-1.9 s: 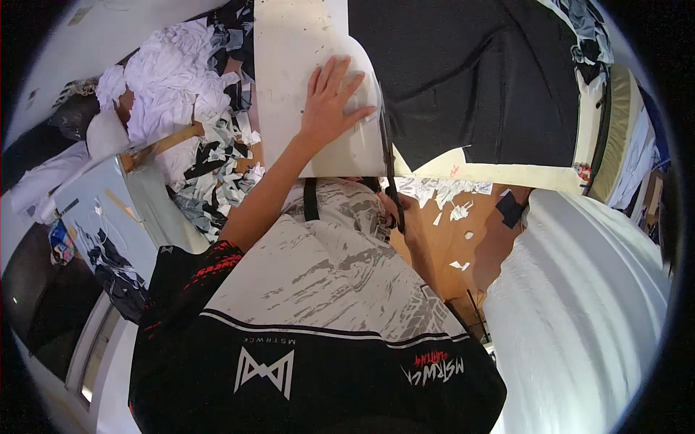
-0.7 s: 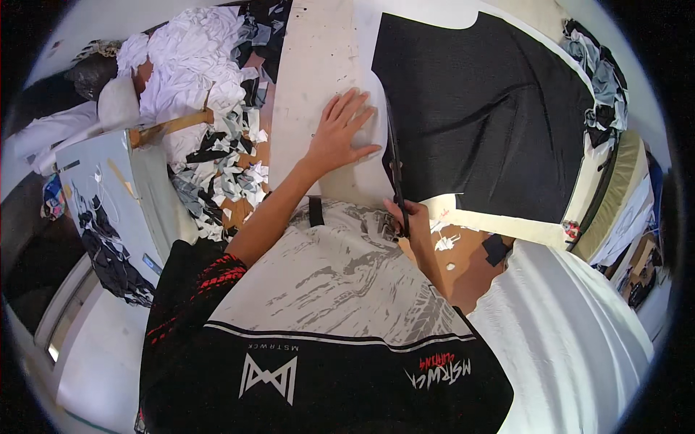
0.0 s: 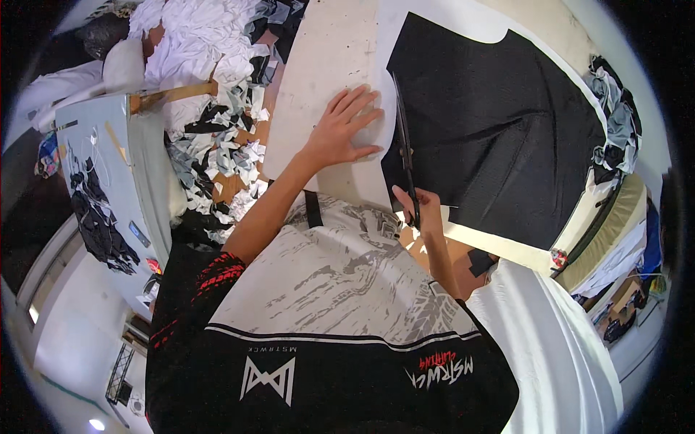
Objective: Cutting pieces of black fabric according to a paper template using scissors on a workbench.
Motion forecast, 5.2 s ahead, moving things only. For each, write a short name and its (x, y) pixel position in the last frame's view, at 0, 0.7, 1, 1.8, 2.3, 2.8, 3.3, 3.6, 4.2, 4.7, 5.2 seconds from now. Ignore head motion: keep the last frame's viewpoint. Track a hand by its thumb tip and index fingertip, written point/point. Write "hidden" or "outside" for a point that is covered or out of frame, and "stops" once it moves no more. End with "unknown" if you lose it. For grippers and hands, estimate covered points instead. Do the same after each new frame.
large black scissors: (407, 155) (424, 140) (425, 137) (391, 164) (402, 166) (407, 173) (418, 162) (426, 155) (440, 136) (460, 104) (495, 120)
short white fabric offcut: hidden hidden hidden hidden hidden hidden hidden hidden (424, 138) (424, 138) (442, 110)
left hand: (378, 147)/(382, 113) (372, 144)/(375, 111) (370, 145)/(373, 112) (376, 73)/(380, 52) (425, 88)/(433, 49) (434, 101)/(444, 63) (437, 106)/(447, 67) (438, 109)/(448, 69) (435, 110)/(446, 70) (437, 104)/(452, 74) (416, 112)/(431, 101)
right hand: (396, 189)/(404, 206) (423, 175)/(437, 191) (427, 174)/(446, 188) (383, 197)/(385, 215) (383, 188)/(377, 205) (384, 193)/(379, 212) (392, 185)/(387, 203) (399, 183)/(392, 201) (416, 158)/(411, 183) (443, 120)/(438, 147) (457, 134)/(448, 151)

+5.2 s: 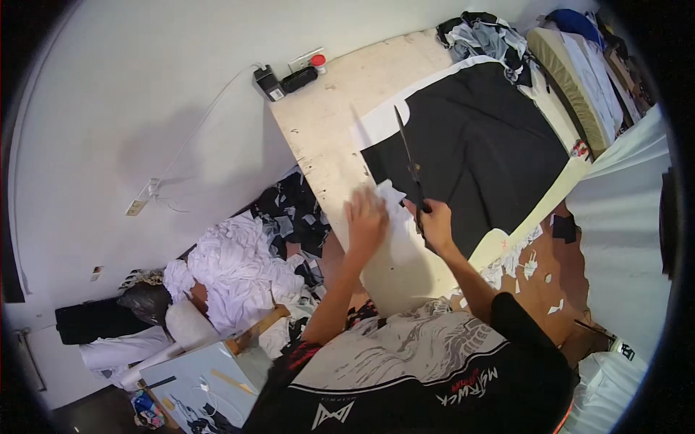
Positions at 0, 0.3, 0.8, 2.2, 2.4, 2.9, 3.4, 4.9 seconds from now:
large black scissors: (413, 169) (463, 192) (498, 212) (551, 236) (540, 243) (515, 240) (516, 240) (510, 216)
black fabric panel: (476, 154) (479, 161) (435, 211) (480, 152) (513, 173) stops
left hand: (388, 218)/(386, 203) (417, 208)/(420, 189) (431, 217)/(423, 194) (427, 131)/(403, 112) (470, 197)/(448, 177) (483, 226)/(462, 201) stops
right hand: (406, 204)/(419, 216) (449, 217)/(459, 229) (478, 237)/(484, 246) (556, 265)/(560, 261) (555, 268)/(560, 270) (531, 261)/(535, 267) (529, 260)/(535, 267) (524, 234)/(530, 237)

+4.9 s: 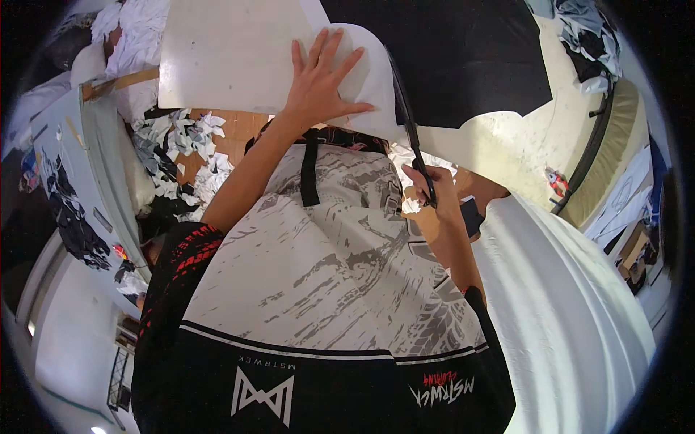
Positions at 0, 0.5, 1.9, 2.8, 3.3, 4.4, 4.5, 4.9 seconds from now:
large black scissors: (412, 132) (409, 119) (407, 71) (400, 69) (392, 111) (353, 92) (346, 82) (334, 62)
right hand: (406, 169)/(411, 181) (413, 160)/(427, 175) (442, 111)/(468, 113) (433, 110)/(456, 116) (406, 150)/(414, 167) (346, 124)/(353, 144) (340, 115)/(352, 135) (328, 96)/(348, 117)

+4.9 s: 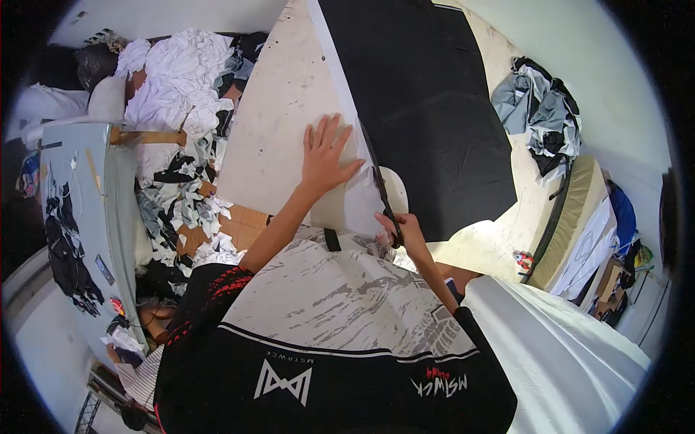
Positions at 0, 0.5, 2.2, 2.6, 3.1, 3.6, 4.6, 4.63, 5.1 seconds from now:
large black scissors: (382, 190) (377, 167) (352, 85) (346, 66) (339, 42) (329, 26) (459, 209) (462, 214) (496, 242)
black fabric panel: (426, 114) (426, 114) (426, 114) (426, 114) (426, 114) (426, 114) (426, 114) (426, 114) (396, 79)
long white fabric strip: hidden (381, 83) (381, 83) (381, 83) (381, 83) (381, 83) (463, 286) (470, 295) hidden
right hand: (378, 215)/(388, 230) (370, 193)/(383, 209) (344, 90)/(357, 113) (335, 74)/(350, 96) (328, 50)/(344, 68) (317, 31)/(334, 49) (441, 226)/(432, 250) (443, 231)/(434, 252) (481, 257)/(470, 275)

